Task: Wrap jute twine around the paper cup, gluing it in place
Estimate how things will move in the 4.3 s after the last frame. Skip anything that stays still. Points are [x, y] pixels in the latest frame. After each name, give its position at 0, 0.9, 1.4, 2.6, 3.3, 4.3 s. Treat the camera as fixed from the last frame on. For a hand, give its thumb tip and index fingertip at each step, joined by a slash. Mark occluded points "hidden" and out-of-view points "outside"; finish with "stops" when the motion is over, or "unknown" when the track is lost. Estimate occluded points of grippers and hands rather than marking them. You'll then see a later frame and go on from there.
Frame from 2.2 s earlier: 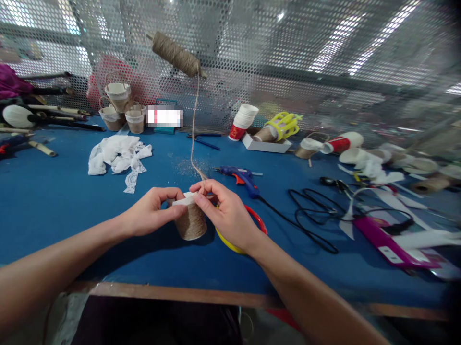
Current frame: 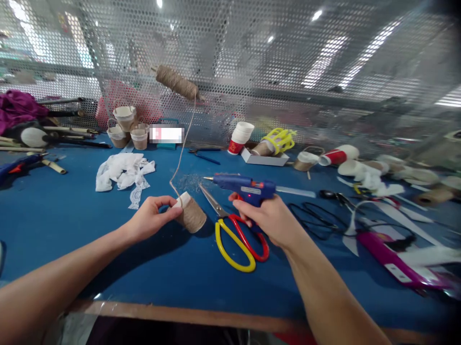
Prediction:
blue hot glue gun: [245, 188] [224, 212] [225, 214] stops
left hand: [183, 208]/[180, 215] [182, 206]/[185, 205] [183, 207]/[186, 206] [182, 207]/[185, 206] [182, 207]/[185, 205] [183, 208]/[186, 202]
right hand: [233, 198]/[232, 199] [218, 220]/[222, 228] [219, 220]/[219, 226] [219, 221]/[221, 230] [220, 219]/[221, 226] [219, 224]/[226, 237]

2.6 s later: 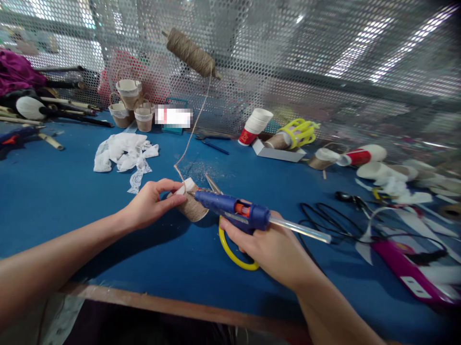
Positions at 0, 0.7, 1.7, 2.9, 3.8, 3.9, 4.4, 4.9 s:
blue hot glue gun: [234, 210] [237, 208] [236, 211] [243, 206] [243, 203] [244, 205] [244, 200] [240, 208]
right hand: [227, 216]/[227, 226] [228, 214]/[229, 222] [225, 219]/[233, 234] [232, 215]/[236, 231] [232, 215]/[238, 229] [232, 215]/[238, 229] [232, 213]/[239, 226] [231, 217]/[237, 231]

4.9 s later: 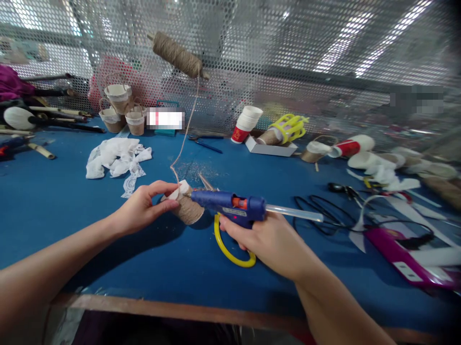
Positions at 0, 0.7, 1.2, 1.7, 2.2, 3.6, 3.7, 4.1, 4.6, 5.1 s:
twine-wrapped paper cup: [187, 204] [187, 203] [186, 203] [186, 202] [186, 203] [188, 207] [188, 208] [190, 213] [191, 219] [192, 225]
blue hot glue gun: [231, 206] [234, 199] [238, 181] [242, 175] [231, 173] [242, 180] stops
jute twine strand: [179, 155] [179, 155] [178, 154] [177, 152] [176, 154] [196, 161] [199, 161] stops
left hand: [178, 202]/[184, 190] [178, 201]/[182, 190] [177, 200]/[180, 191] [176, 199]/[181, 188] [176, 200]/[183, 188] [180, 208]/[180, 210] [180, 208]/[182, 210] [180, 211]/[182, 215] [178, 215]/[185, 215] [176, 220]/[178, 220]
right hand: [223, 215]/[229, 229] [224, 211]/[232, 223] [227, 194]/[232, 202] [237, 174]/[236, 175] [227, 171]/[228, 176] [201, 191]/[207, 201] [200, 191]/[205, 199] [200, 189]/[204, 197] stops

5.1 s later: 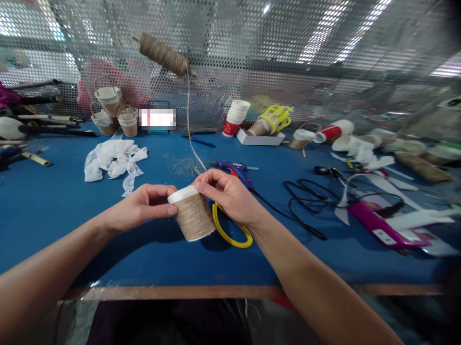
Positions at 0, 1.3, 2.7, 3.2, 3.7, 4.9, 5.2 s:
twine-wrapped paper cup: [192, 214] [187, 216] [206, 241] [210, 263] [209, 277] [196, 210] [195, 209]
blue hot glue gun: [235, 170] [235, 170] [235, 170] [235, 170] [235, 170] [233, 170] [236, 159]
jute twine strand: [195, 155] [194, 161] [209, 151] [182, 155] [178, 162] [173, 150] [174, 148]
left hand: [178, 210]/[179, 211] [180, 207]/[174, 208] [204, 236]/[190, 236] [207, 253]/[191, 247] [207, 265]/[192, 255] [192, 203]/[182, 209] [192, 204]/[181, 210]
right hand: [196, 183]/[199, 188] [192, 191]/[197, 196] [206, 126]/[199, 126] [194, 184]/[182, 187] [197, 218]/[187, 225] [235, 175]/[236, 171] [240, 171]/[239, 167]

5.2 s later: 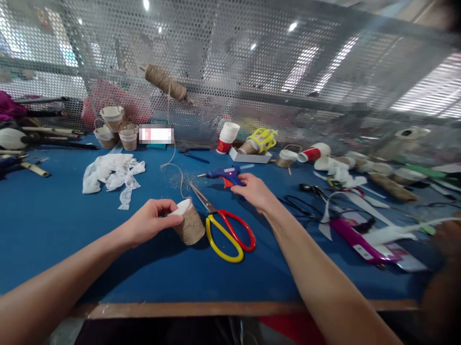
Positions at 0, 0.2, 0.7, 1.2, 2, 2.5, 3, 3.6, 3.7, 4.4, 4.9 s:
twine-wrapped paper cup: [189, 222] [188, 221] [184, 213] [187, 220] [194, 242] [180, 207] stops
blue hot glue gun: [227, 175] [232, 178] [227, 202] [229, 201] [214, 194] [221, 204] [219, 210] [217, 213] [220, 209] stops
left hand: [185, 217]/[175, 223] [184, 217]/[176, 221] [180, 207]/[174, 211] [184, 213]/[178, 216] [191, 230]/[200, 216] [177, 204]/[178, 195] stops
right hand: [231, 186]/[231, 182] [223, 188]/[225, 190] [216, 216]/[224, 225] [216, 213]/[220, 218] [205, 206]/[198, 203] [210, 215]/[216, 227] [209, 221]/[214, 230] [208, 222]/[209, 223] [209, 220]/[209, 220] [210, 219]/[221, 232] [209, 220]/[217, 232]

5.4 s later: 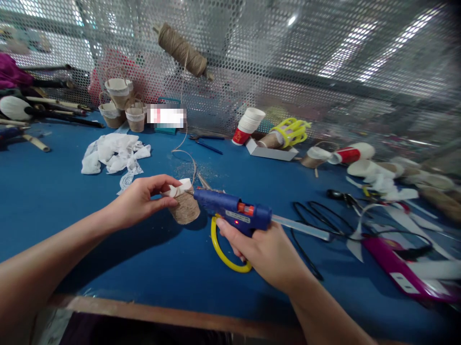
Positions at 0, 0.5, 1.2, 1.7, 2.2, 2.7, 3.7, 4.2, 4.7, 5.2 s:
blue hot glue gun: [235, 211] [236, 205] [236, 208] [230, 214] [227, 216] [231, 215] [228, 217] [231, 213] [236, 205] [235, 194]
right hand: [219, 218]/[225, 231] [221, 216]/[231, 235] [219, 218]/[229, 237] [216, 223]/[223, 238] [213, 226]/[218, 235] [215, 223]/[221, 233] [214, 225]/[219, 235] [215, 224]/[223, 237] [220, 214]/[234, 236] [221, 206]/[232, 225]

